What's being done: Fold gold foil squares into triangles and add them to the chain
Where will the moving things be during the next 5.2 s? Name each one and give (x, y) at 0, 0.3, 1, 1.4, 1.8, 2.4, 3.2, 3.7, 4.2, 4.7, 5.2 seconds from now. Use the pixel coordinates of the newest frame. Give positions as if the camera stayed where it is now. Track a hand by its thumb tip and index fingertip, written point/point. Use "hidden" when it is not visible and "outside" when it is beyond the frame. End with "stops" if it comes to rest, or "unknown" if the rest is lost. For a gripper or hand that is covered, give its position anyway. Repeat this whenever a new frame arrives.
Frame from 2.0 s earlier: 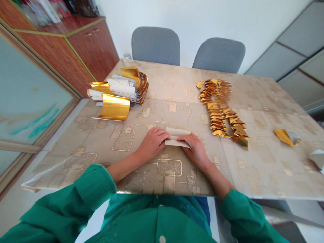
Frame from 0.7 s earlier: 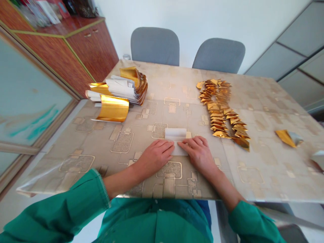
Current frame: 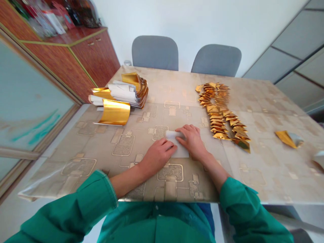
left hand: (173, 152)/(176, 148) (173, 153)/(175, 149) (175, 153)/(177, 143) (169, 156)/(173, 146) (176, 166)/(179, 153) (173, 151)/(177, 152) (178, 147)/(178, 148) (176, 145)/(174, 145) (176, 145)/(173, 145) (177, 144)/(174, 143) (175, 154)/(179, 151)
right hand: (178, 136)/(175, 132) (178, 139)/(177, 141) (177, 149)/(176, 142) (182, 150)/(181, 141) (185, 143)/(179, 138) (186, 143)/(180, 139) (181, 149)/(181, 148) (183, 147)/(186, 151) stops

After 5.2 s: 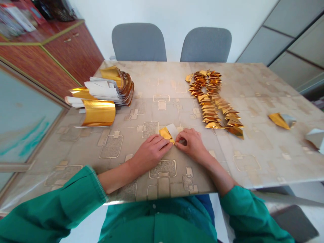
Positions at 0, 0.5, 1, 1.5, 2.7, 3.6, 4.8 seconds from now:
left hand: (167, 150)/(172, 145) (171, 145)/(172, 143) (163, 140)/(164, 141) (163, 153)/(167, 146) (164, 153)/(170, 147) (161, 150)/(165, 148) (160, 143)/(162, 143)
right hand: (176, 142)/(177, 143) (176, 142)/(177, 143) (176, 144)/(173, 144) (171, 142)/(172, 143) (170, 140)/(173, 139) (176, 137)/(173, 138) (165, 152)/(162, 148)

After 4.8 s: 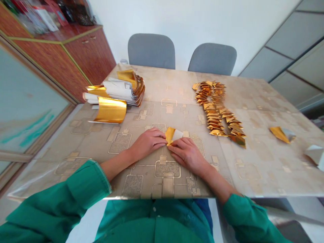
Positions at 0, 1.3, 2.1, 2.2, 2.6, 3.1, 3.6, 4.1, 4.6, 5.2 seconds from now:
left hand: (166, 144)/(168, 144) (170, 149)/(171, 144) (165, 141)/(168, 142) (165, 141)/(168, 142) (168, 142)/(168, 142) (170, 151)/(169, 143) (170, 154)/(169, 143) (170, 149)/(167, 147) (170, 147)/(166, 147) (170, 146)/(169, 144)
right hand: (171, 153)/(168, 149) (179, 145)/(172, 144) (178, 149)/(175, 145) (177, 150)/(174, 145) (179, 146)/(175, 142) (177, 148)/(174, 144) (175, 145)/(174, 144) (177, 148)/(177, 148) (175, 145)/(177, 147) (176, 145)/(177, 145)

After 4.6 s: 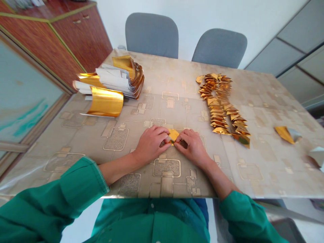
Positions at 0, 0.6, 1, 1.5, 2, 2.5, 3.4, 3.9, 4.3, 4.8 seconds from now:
left hand: (170, 144)/(166, 144) (170, 143)/(169, 141) (171, 143)/(169, 141) (169, 142)/(168, 140) (169, 143)/(169, 142) (161, 144)/(166, 142) (165, 143)/(168, 140) (168, 149)/(167, 143) (167, 142)/(165, 142) (161, 145)/(167, 143)
right hand: (176, 142)/(177, 144) (177, 142)/(177, 142) (177, 150)/(172, 144) (178, 155)/(171, 146) (177, 153)/(172, 147) (177, 151)/(172, 147) (177, 146)/(173, 143) (175, 146)/(171, 143) (174, 147)/(170, 142) (172, 142)/(171, 142)

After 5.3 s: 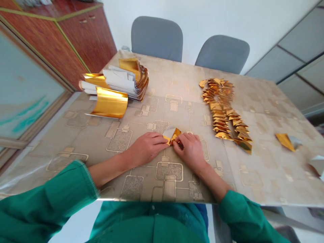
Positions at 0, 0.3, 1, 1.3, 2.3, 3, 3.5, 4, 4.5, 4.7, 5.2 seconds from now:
right hand: (175, 141)/(177, 144) (175, 140)/(177, 144) (173, 139)/(177, 143) (177, 137)/(181, 138) (175, 143)/(176, 145) (177, 141)/(178, 143) (185, 139)/(178, 137) (177, 142)/(175, 143) stops

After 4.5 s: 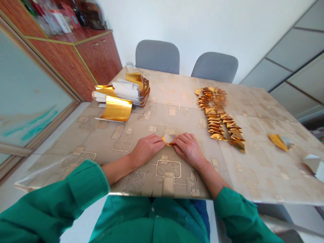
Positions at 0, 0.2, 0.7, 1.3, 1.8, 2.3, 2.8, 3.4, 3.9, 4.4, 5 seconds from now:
left hand: (164, 145)/(164, 146) (164, 145)/(165, 145) (164, 145)/(163, 145) (163, 144)/(163, 143) (162, 140)/(161, 141) (163, 139)/(160, 140) (162, 139)/(159, 139) (165, 144)/(169, 143) (163, 145)/(169, 144) (155, 145)/(162, 144) (163, 147)/(170, 145)

